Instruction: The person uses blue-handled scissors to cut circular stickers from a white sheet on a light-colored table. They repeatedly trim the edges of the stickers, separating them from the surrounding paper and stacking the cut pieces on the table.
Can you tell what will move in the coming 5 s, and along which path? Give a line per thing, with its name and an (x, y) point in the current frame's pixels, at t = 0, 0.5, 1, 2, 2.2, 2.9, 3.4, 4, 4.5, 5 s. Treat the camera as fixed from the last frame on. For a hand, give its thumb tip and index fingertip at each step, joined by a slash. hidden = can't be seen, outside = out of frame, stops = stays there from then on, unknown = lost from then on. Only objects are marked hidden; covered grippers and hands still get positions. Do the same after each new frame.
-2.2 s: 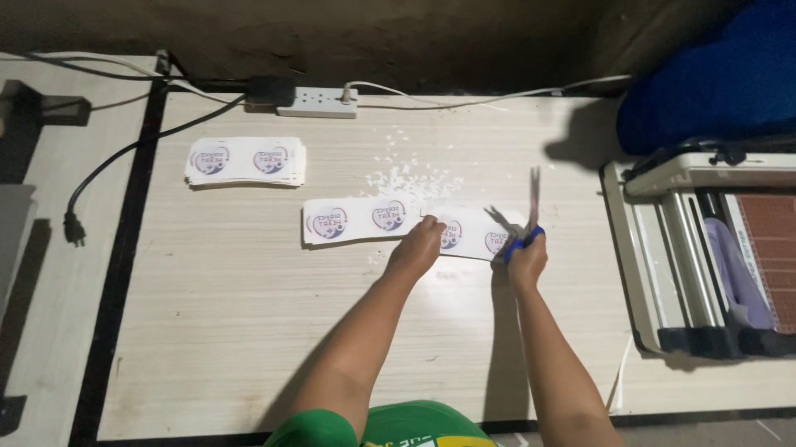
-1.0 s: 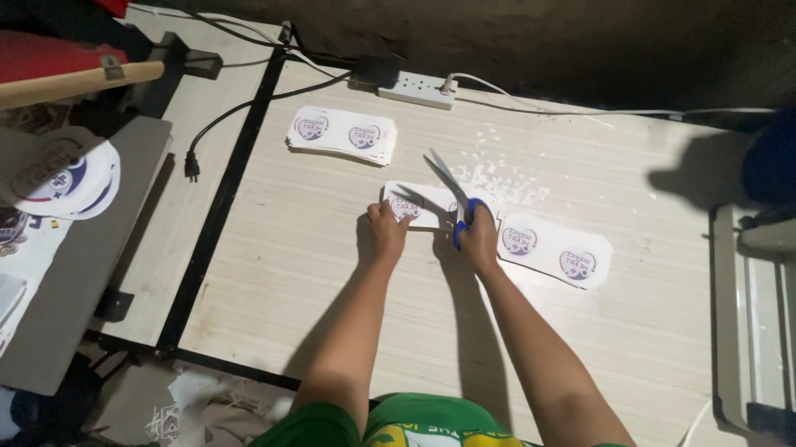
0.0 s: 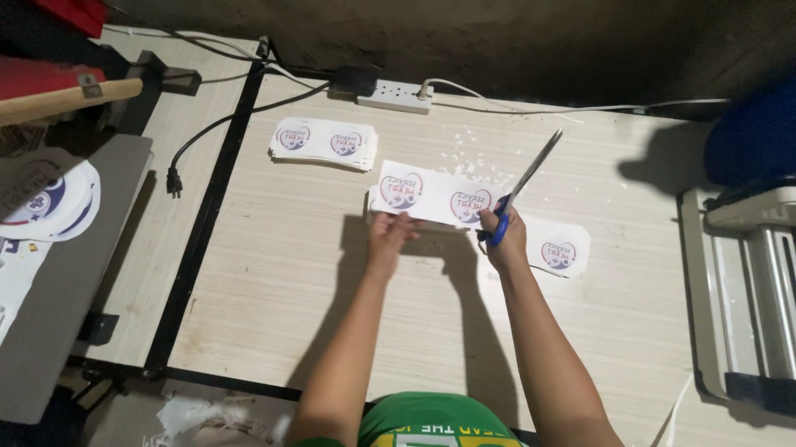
blue-handled scissors: (510, 201) (490, 229) (483, 227) (484, 219) (484, 220) (511, 181) (521, 178) (497, 213) (498, 212) (498, 203)
white sheet with two round logos: (435, 197) (408, 196) (406, 196) (431, 222) (431, 223) (440, 218) (441, 176) (419, 174) (418, 174) (446, 212)
left hand: (403, 208)/(407, 206) (402, 206)/(408, 202) (400, 206)/(404, 201) (418, 214)/(420, 206) (419, 214)/(421, 205) (429, 199)/(433, 191) (457, 211)/(452, 197) (413, 185)/(416, 184) (414, 185)/(417, 185) (433, 198)/(437, 206)
right hand: (483, 212)/(492, 211) (498, 259)/(478, 253) (491, 258)/(476, 254) (484, 251)/(479, 246) (485, 251)/(480, 247) (484, 200)/(494, 194) (493, 186)/(503, 183) (508, 240)/(486, 239) (504, 243)/(494, 239) (497, 232)/(492, 227)

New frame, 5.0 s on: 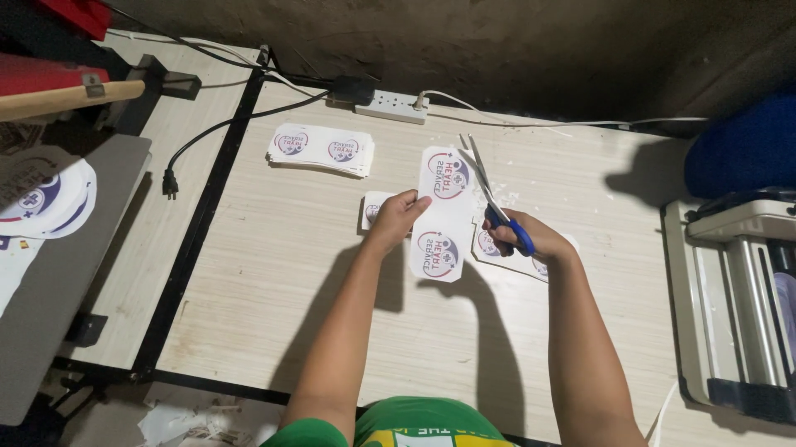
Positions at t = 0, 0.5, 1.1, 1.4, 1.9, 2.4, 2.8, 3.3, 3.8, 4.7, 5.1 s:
blue-handled scissors: (493, 205) (494, 202) (499, 177) (602, 211) (596, 238) (594, 236) (487, 212) (437, 216) (496, 203) (491, 225) (489, 226)
white sheet with two round logos: (442, 214) (440, 215) (463, 237) (532, 219) (547, 234) (546, 242) stops
white sheet with two round logos: (376, 209) (376, 209) (376, 209) (376, 209) (376, 209) (376, 209) (376, 209) (376, 209) (437, 203) (424, 187) (415, 186)
left hand: (429, 200)/(432, 208) (429, 200)/(431, 211) (454, 226)/(443, 230) (482, 219)/(476, 205) (506, 226)/(506, 225) (502, 237)/(500, 226) (413, 214)/(397, 201) (387, 218)/(376, 206) (394, 208)/(394, 201) (408, 201)/(411, 200) (399, 198)/(404, 196)
right hand: (492, 232)/(486, 228) (495, 231)/(492, 230) (482, 201)/(492, 191) (572, 220)/(583, 217) (581, 249)/(591, 246) (582, 255)/(595, 244) (477, 228)/(486, 215) (445, 236)/(448, 223) (473, 213)/(479, 211) (496, 248)/(482, 250) (487, 251)/(487, 256)

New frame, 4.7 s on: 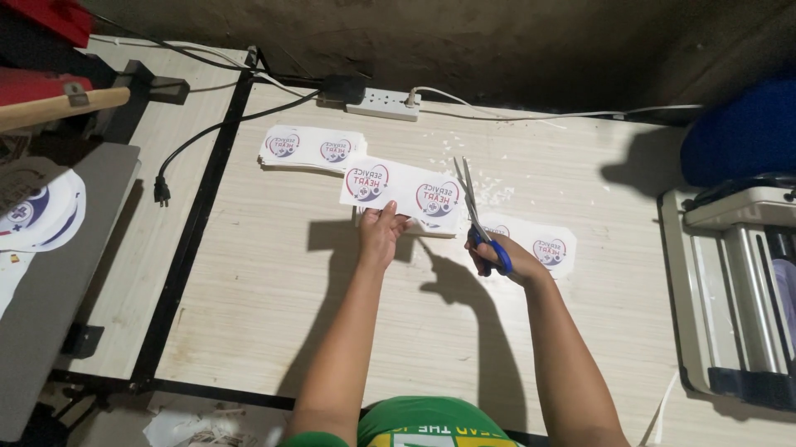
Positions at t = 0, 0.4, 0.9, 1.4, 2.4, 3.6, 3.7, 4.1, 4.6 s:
blue-handled scissors: (476, 223) (474, 224) (477, 212) (475, 211) (496, 192) (474, 217) (473, 219) (475, 213) (475, 213)
white sheet with two round logos: (402, 190) (395, 188) (417, 211) (419, 213) (428, 186) (394, 178) (393, 182) (419, 210) (420, 211)
left hand: (392, 201)/(396, 201) (383, 198)/(389, 196) (404, 203)/(403, 190) (405, 203)/(404, 191) (425, 208)/(433, 208) (387, 193)/(391, 194) (383, 194)/(387, 193) (400, 201)/(401, 198) (400, 201)/(403, 198)
right hand: (480, 247)/(468, 249) (472, 251)/(474, 254) (478, 237)/(473, 238) (476, 238)/(475, 239) (468, 200)/(466, 197) (473, 243)/(475, 246) (470, 246)/(476, 249) (477, 238)/(472, 239) (474, 233)/(474, 238)

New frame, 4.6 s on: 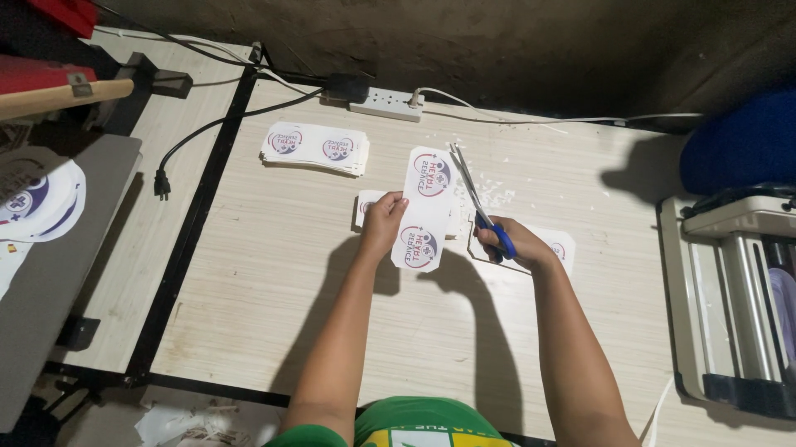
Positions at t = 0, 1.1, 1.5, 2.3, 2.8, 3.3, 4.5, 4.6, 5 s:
blue-handled scissors: (481, 212) (583, 193) (587, 232) (476, 206) (447, 221) (449, 221) (446, 223) (445, 223) (479, 201)
white sheet with two round logos: (425, 210) (505, 199) (540, 223) (539, 231) stops
white sheet with two round logos: (367, 206) (367, 206) (367, 206) (367, 206) (419, 202) (420, 202) (418, 206) (416, 205) (415, 199)
left hand: (406, 200)/(409, 197) (457, 202)/(455, 200) (497, 220)/(503, 215) (408, 215)/(382, 197) (391, 219)/(367, 204) (368, 208)/(370, 207) (385, 217)/(385, 217) (389, 216)/(390, 215) (387, 208)/(391, 209)
right hand: (481, 233)/(479, 238) (553, 204)/(562, 200) (574, 241)/(582, 239) (473, 223)/(481, 215) (454, 243)/(458, 220) (456, 246)/(459, 216) (454, 245)/(456, 216) (454, 244)/(455, 217) (462, 220)/(468, 209)

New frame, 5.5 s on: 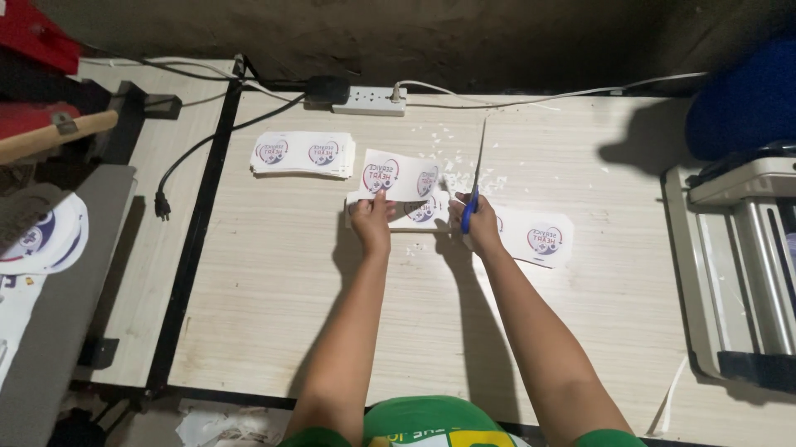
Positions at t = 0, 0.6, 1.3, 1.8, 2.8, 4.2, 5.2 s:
blue-handled scissors: (475, 190) (477, 186) (479, 188) (481, 185) (506, 157) (459, 205) (478, 180)
white sheet with two round logos: (402, 178) (405, 187) (416, 188) (415, 191) (432, 172) (395, 166) (424, 175)
left hand: (381, 192)/(385, 193) (378, 197)/(383, 198) (388, 199)/(391, 203) (389, 201)/(390, 205) (388, 202)/(388, 206) (405, 177)/(410, 172) (409, 179)/(412, 171)
right hand: (452, 202)/(456, 195) (451, 201)/(461, 197) (460, 203)/(466, 200) (460, 200)/(470, 198) (489, 170)/(488, 172) (460, 226)/(457, 233) (475, 196)/(475, 208)

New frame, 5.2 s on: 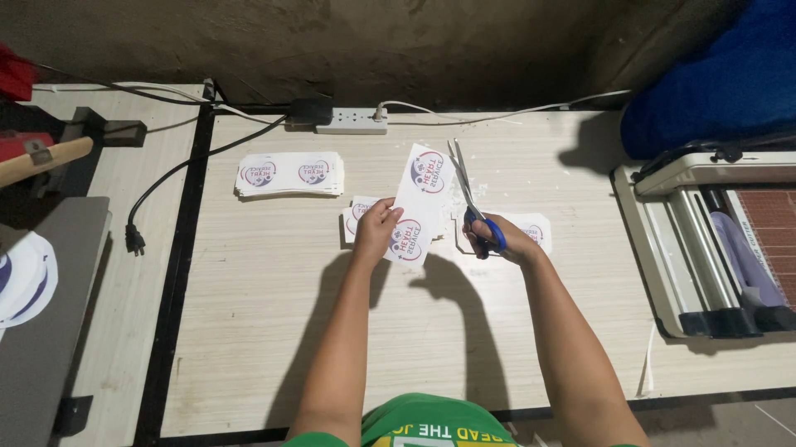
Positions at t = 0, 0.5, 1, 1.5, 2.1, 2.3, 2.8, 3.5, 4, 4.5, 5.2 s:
blue-handled scissors: (471, 206) (478, 200) (487, 190) (465, 223) (459, 225) (458, 225) (470, 211) (473, 210) (482, 178) (555, 213) (514, 206)
white sheet with two round logos: (418, 205) (431, 222) (425, 178) (387, 190) (383, 195) (393, 196) (420, 218) (418, 222) (441, 242) (496, 227) (488, 228)
left hand: (402, 209)/(402, 201) (411, 219)/(411, 211) (404, 212)/(422, 205) (388, 209)/(392, 210) (377, 205)/(381, 202) (383, 207)/(364, 193) (408, 225)/(395, 194) (403, 227)/(393, 196) (426, 240)/(428, 213) (463, 222)/(467, 215) (417, 208)/(414, 207)
right hand: (474, 223)/(467, 233) (464, 215)/(471, 226) (465, 197)/(462, 194) (463, 239)/(458, 248) (460, 249)/(464, 253) (463, 246)/(459, 254) (479, 228)/(465, 237) (475, 227)/(480, 238) (469, 199)/(470, 197) (536, 225)/(548, 220) (507, 221)/(512, 215)

